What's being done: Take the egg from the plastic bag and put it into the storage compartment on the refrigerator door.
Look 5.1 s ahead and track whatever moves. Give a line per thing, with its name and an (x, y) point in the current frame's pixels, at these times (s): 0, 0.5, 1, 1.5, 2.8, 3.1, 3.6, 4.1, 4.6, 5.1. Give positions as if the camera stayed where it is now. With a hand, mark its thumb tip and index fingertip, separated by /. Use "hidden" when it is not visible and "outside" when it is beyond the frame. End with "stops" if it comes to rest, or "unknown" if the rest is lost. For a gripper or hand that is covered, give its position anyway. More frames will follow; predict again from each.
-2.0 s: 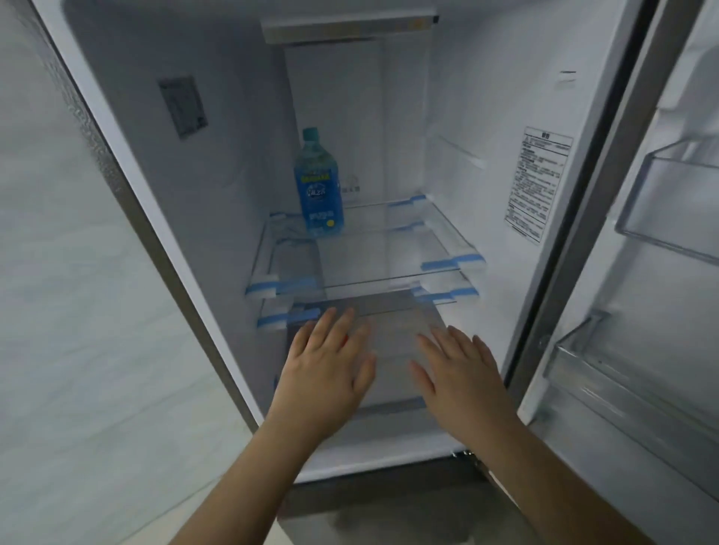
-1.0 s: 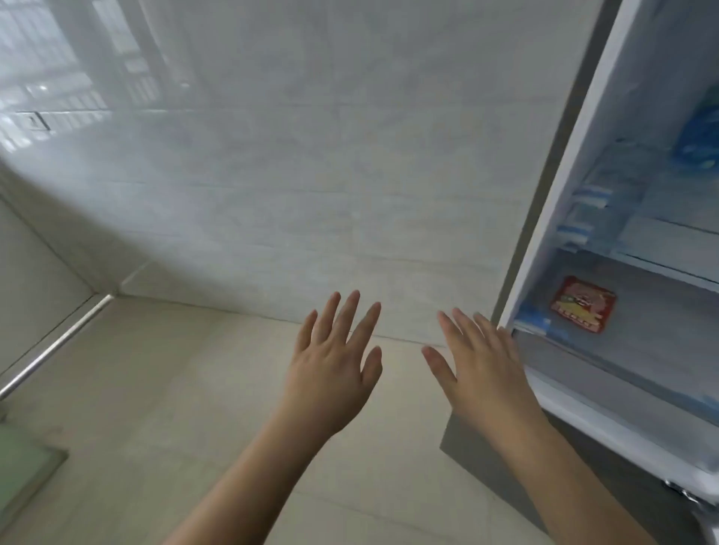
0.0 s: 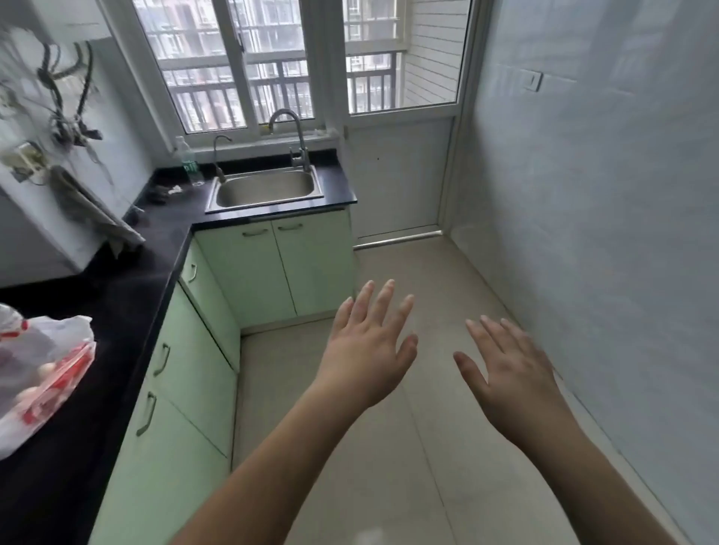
light brown egg: (27, 396) (27, 396) (27, 396) (27, 396) (27, 396) (27, 396) (27, 396) (27, 396) (31, 394) outside
light brown egg: (47, 371) (47, 371) (47, 371) (47, 371) (47, 371) (47, 371) (47, 371) (47, 371) (37, 382) (27, 345)
left hand: (414, 329)/(409, 286) (322, 322)/(306, 288) (183, 362)/(159, 333) (15, 393)/(1, 366) (16, 371)/outside (8, 383)/outside (6, 401)/outside (16, 404)/outside (33, 402)/(16, 396) (4, 376)/outside
right hand: (460, 352)/(468, 319) (361, 321)/(365, 307) (228, 343)/(230, 317) (66, 367)/(82, 336) (38, 328)/(26, 317) (34, 353)/(18, 344) (14, 356)/(1, 356) (38, 376)/(16, 380) (41, 380)/(35, 383) (23, 353)/(17, 350)

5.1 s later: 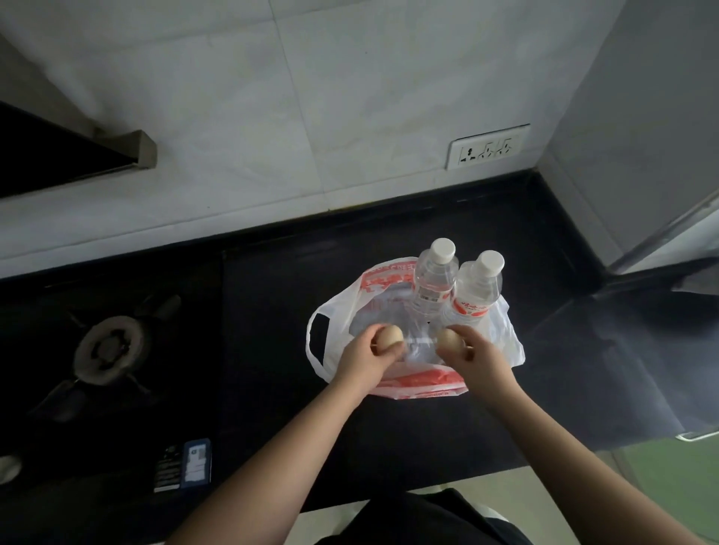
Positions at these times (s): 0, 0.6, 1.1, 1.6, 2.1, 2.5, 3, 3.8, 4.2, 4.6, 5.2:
light brown egg: (389, 338) (325, 403) outside outside hidden hidden hidden hidden hidden hidden hidden
light brown egg: (451, 343) (398, 376) outside outside hidden hidden hidden hidden hidden hidden hidden
left hand: (404, 343)/(392, 328) (314, 402)/(329, 376) outside outside unknown
right hand: (437, 349)/(443, 329) (400, 372)/(385, 357) outside/(241, 493) outside unknown

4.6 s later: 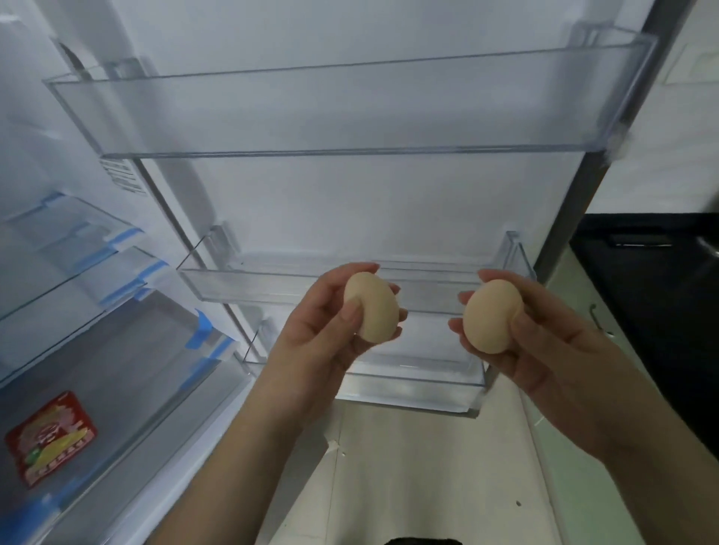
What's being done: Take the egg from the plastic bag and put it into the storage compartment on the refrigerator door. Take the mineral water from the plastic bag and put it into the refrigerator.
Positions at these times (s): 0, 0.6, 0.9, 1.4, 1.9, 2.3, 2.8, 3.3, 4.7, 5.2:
light brown egg: (372, 307) (310, 230) (336, 249) (342, 263) (342, 262) (340, 261) (335, 261) (335, 261) (335, 261) hidden
light brown egg: (493, 316) (437, 236) (439, 245) (458, 263) (458, 260) (454, 258) (456, 262) stops
left hand: (368, 296)/(378, 268) (321, 240)/(328, 216) (342, 263)/(352, 240) (344, 261)/(356, 258) (343, 261)/(357, 257) (348, 268)/(354, 256) (308, 240)/(317, 228) (321, 339)/(331, 295) outside unknown
right hand: (529, 320)/(481, 279) (427, 248)/(420, 216) (435, 259)/(427, 232) (463, 265)/(447, 256) (458, 267)/(455, 254) (443, 242)/(452, 237) (396, 273)/(423, 234) (403, 341)/(433, 293) outside unknown

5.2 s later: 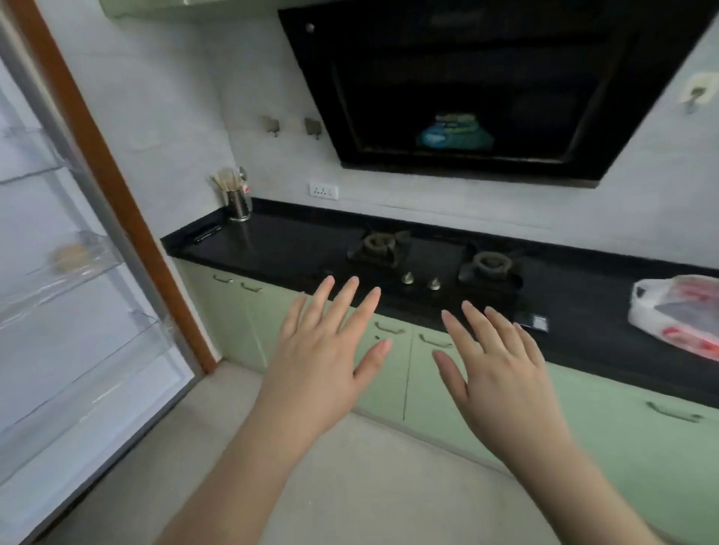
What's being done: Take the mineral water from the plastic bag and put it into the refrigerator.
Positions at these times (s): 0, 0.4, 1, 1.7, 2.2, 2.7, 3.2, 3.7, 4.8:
left hand: (386, 338)/(375, 291) (675, 373)/(640, 324) outside outside outside outside outside outside outside
right hand: (442, 353)/(453, 323) outside outside outside outside outside outside outside outside

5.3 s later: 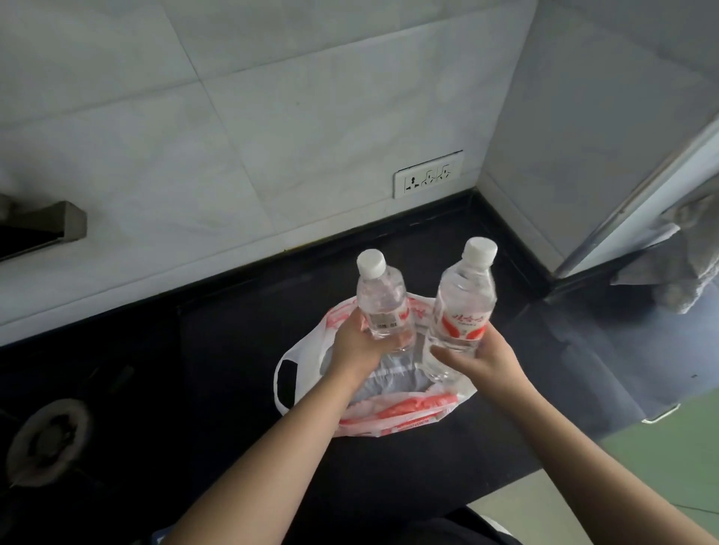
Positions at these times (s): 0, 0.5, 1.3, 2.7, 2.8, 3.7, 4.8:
clear water bottle with red label: (384, 306) (334, 361) (262, 423) hidden hidden hidden hidden
clear water bottle with red label: (461, 311) (500, 375) (435, 427) outside outside hidden hidden
left hand: (416, 330)/(392, 308) (357, 395)/(365, 363) (303, 482)/(254, 405) outside unknown
right hand: (430, 348)/(442, 319) (479, 433)/(460, 381) (385, 527)/(411, 443) outside outside unknown

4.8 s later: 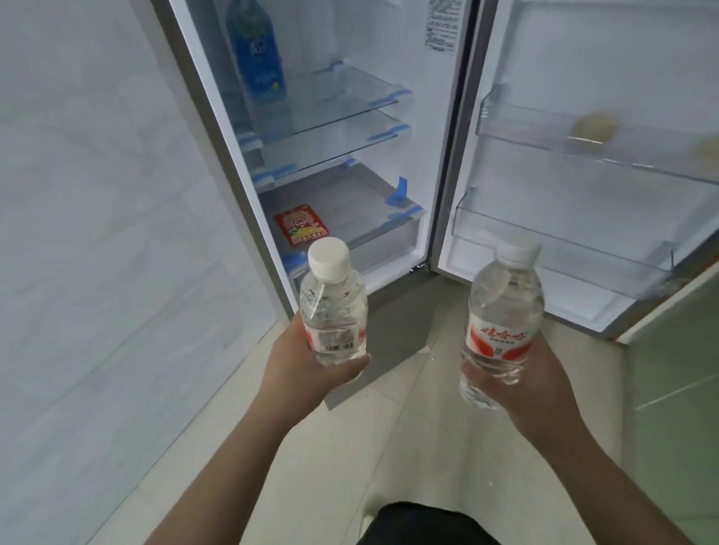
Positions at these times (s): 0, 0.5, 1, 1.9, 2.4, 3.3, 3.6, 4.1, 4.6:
clear water bottle with red label: (334, 309) (333, 216) (345, 151) (271, 47) (268, 52) (262, 44) (259, 42) (260, 48) (260, 48)
clear water bottle with red label: (502, 326) (477, 219) (457, 155) (355, 42) (330, 33) (302, 34) stops
left hand: (368, 363)/(346, 325) (364, 256)/(343, 236) (377, 189)/(352, 174) (307, 86)/(279, 67) (302, 77)/(276, 73) (291, 76)/(257, 70) (290, 72)/(257, 68) (288, 85)/(238, 75) (312, 118)/(290, 105)
right hand: (456, 374)/(482, 335) (446, 271)/(464, 242) (437, 202)/(442, 177) (341, 93)/(350, 71) (314, 73)/(327, 51) (293, 74)/(304, 52) (291, 73)/(301, 53) (305, 74)/(318, 58) (322, 98)/(325, 93)

